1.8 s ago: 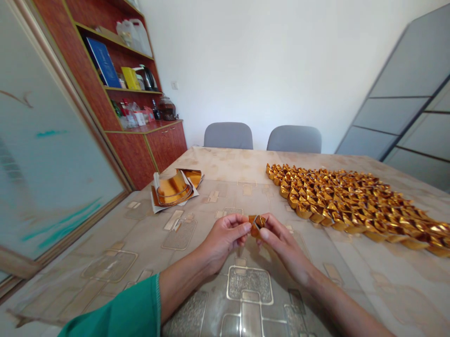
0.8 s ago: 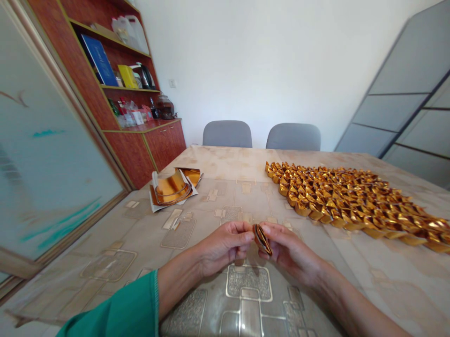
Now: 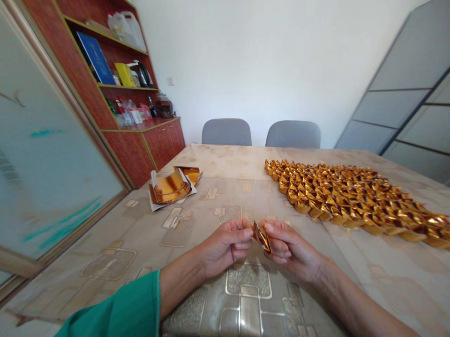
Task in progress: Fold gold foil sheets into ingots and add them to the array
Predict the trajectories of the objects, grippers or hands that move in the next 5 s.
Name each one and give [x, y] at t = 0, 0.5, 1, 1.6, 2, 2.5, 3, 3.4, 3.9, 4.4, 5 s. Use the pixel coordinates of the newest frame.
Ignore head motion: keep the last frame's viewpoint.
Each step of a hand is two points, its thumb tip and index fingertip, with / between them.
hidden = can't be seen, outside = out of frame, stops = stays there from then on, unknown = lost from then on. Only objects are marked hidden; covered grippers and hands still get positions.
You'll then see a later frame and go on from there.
gold foil ingot: [262, 238] [257, 237] [254, 234] [255, 235] [254, 236] [253, 236] [252, 236] [251, 238] [251, 237] [251, 226] [254, 235]
left hand: [255, 234]/[250, 235] [252, 232]/[249, 226] [250, 229]/[249, 220] [256, 235]/[251, 224] [257, 232]/[249, 226] [254, 226]/[248, 227] [256, 225]/[248, 228] [254, 237]/[247, 229] [253, 239]/[249, 228] [259, 240]/[252, 219] [253, 234]/[253, 229]
right hand: [266, 227]/[274, 241] [264, 225]/[263, 236] [264, 225]/[266, 236] [263, 226]/[273, 237] [260, 227]/[270, 240] [259, 228]/[272, 245] [257, 230]/[272, 247] [257, 230]/[268, 244] [257, 229]/[268, 243] [262, 222]/[267, 232] [260, 231]/[258, 232]

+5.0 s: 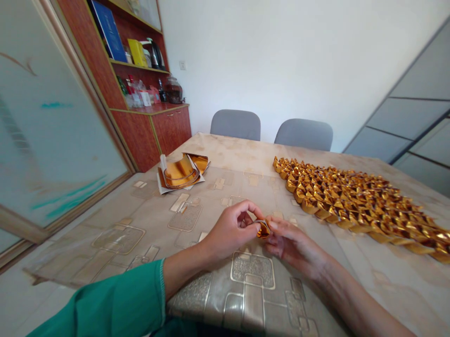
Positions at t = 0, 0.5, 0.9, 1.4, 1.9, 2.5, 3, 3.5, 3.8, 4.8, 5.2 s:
gold foil ingot: [263, 228] [263, 229] [266, 227] [267, 230] [267, 223] [262, 216] [273, 218] [383, 225] outside hidden hidden
left hand: [263, 227]/[263, 222] [264, 228]/[262, 221] [266, 235]/[266, 220] [267, 237]/[269, 226] [265, 228]/[267, 220] [262, 222]/[262, 214] [253, 212]/[252, 201] [244, 203]/[243, 193] [246, 204]/[245, 195] [193, 180]/[190, 176] [188, 179]/[188, 183]
right hand: [270, 225]/[267, 226] [269, 229]/[263, 226] [273, 225]/[265, 222] [268, 233]/[259, 231] [273, 218]/[263, 226] [272, 219]/[262, 210] [275, 222]/[270, 219] [395, 229]/[390, 224] outside unknown

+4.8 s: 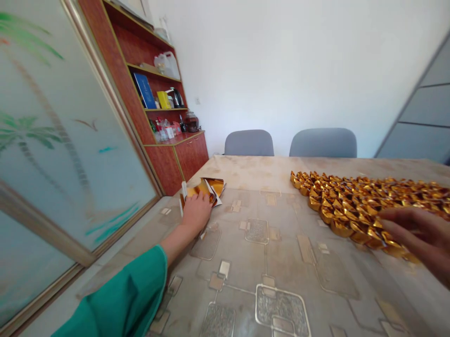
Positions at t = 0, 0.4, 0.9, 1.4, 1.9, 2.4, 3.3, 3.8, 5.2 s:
gold foil sheet with white back: [197, 192] [197, 193] [195, 192] [197, 193] [196, 193] [257, 232] [286, 273] [285, 276] [278, 259]
left hand: [210, 204]/[208, 200] [206, 203]/[206, 207] [209, 202]/[205, 205] [210, 204]/[207, 207] [202, 200]/[201, 200] [272, 263]/[275, 259] [258, 259]/[266, 247] [263, 277]/[271, 276] [252, 257]/[257, 252]

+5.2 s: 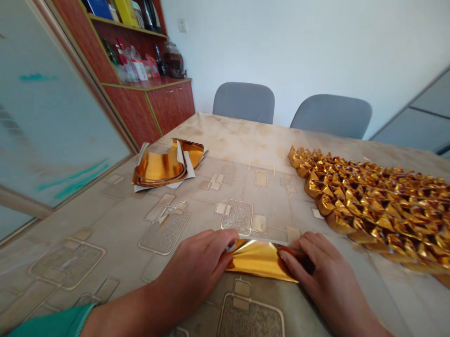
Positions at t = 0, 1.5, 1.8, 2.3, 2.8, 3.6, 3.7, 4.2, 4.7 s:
gold foil sheet with white back: [259, 259] [258, 255] [257, 255] [260, 254] [264, 254] stops
left hand: [227, 251]/[234, 245] [225, 244]/[228, 244] [233, 250]/[234, 259] [238, 256]/[246, 252] [246, 256]/[249, 251] [260, 333]/[272, 272] [254, 333]/[272, 269] [253, 336]/[275, 275] outside/[278, 275]
right hand: [284, 250]/[291, 262] [283, 245]/[296, 259] [283, 246]/[295, 256] [283, 245]/[295, 252] [284, 244]/[294, 249] [285, 244]/[292, 250] [285, 245]/[292, 251] [294, 247]/[292, 249] [278, 262]/[283, 272]

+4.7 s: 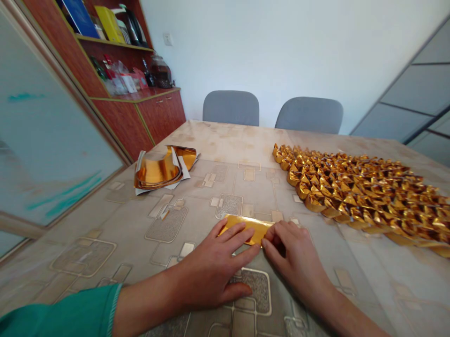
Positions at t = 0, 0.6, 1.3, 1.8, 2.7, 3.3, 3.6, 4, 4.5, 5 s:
gold foil sheet with white back: [255, 232] [254, 233] [256, 232] [254, 233] [253, 233] [251, 234] [249, 233] [256, 232] [242, 232] [249, 238]
left hand: [252, 296]/[264, 248] [245, 292]/[261, 251] [242, 291]/[257, 248] [239, 289]/[250, 248] [226, 274]/[237, 244] [211, 272]/[225, 245] [204, 271]/[218, 244] [249, 268]/[252, 255] [226, 268]/[236, 247] [247, 255]/[254, 250]
right hand: [265, 240]/[269, 247] [267, 246]/[270, 249] [273, 245]/[274, 251] [276, 245]/[276, 252] [281, 244]/[281, 252] [284, 245]/[283, 252] [290, 248]/[282, 252] [269, 246]/[278, 249] [273, 244]/[280, 249] [255, 248]/[252, 247]

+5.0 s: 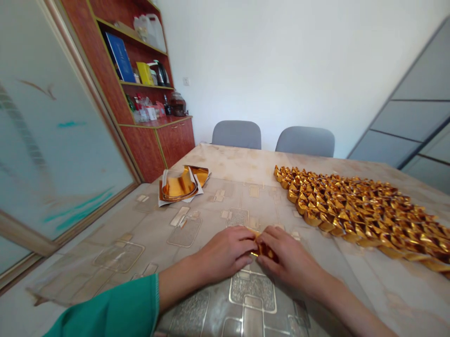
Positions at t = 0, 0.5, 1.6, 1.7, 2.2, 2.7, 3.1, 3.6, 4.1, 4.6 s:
gold foil sheet with white back: [256, 245] [251, 243] [258, 247] [258, 246] [259, 247] [258, 246] [258, 246] [261, 242] [266, 246] [270, 245]
left hand: [255, 260]/[261, 256] [245, 256]/[248, 250] [244, 249]/[246, 250] [245, 248]/[246, 249] [250, 245]/[245, 245] [248, 245]/[244, 243] [247, 244]/[242, 243] [259, 261]/[260, 262] [254, 267]/[267, 263] [251, 264]/[266, 257]
right hand: [261, 254]/[258, 254] [262, 253]/[260, 253] [264, 258]/[266, 265] [264, 257]/[267, 265] [263, 248]/[267, 260] [261, 243]/[267, 252] [262, 242]/[267, 251] [263, 241]/[266, 250] [276, 258]/[270, 267] [282, 271]/[269, 271]

